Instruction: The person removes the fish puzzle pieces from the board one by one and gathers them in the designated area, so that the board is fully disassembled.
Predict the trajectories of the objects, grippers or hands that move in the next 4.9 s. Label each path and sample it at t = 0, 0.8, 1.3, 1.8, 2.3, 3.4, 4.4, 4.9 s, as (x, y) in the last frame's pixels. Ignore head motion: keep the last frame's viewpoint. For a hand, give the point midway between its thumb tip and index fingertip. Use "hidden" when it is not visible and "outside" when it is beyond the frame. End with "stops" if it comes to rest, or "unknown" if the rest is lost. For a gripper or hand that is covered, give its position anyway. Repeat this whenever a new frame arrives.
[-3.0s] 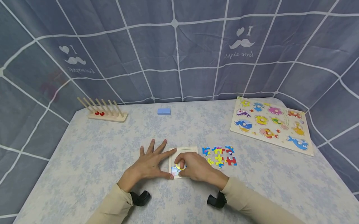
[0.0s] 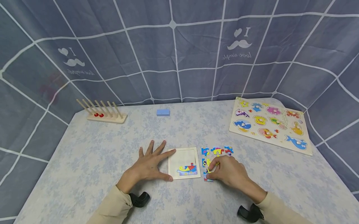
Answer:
yellow and light blue edge jigsaw piece: (183, 170) (183, 170) (183, 170) (183, 170) (181, 177) (193, 168) (221, 175) (220, 175)
right hand: (207, 176) (203, 170) (185, 170) (185, 173) (183, 179) (192, 168) (219, 174) (222, 175)

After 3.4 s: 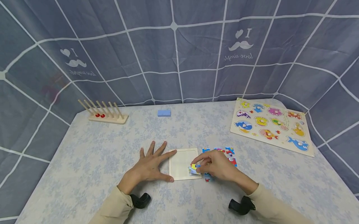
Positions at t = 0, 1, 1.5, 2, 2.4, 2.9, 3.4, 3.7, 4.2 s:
yellow and light blue edge jigsaw piece: (194, 169) (222, 176) stops
right hand: (193, 169) (220, 175) (223, 176) (217, 166) (194, 164) (192, 166) (193, 172) (193, 174) unknown

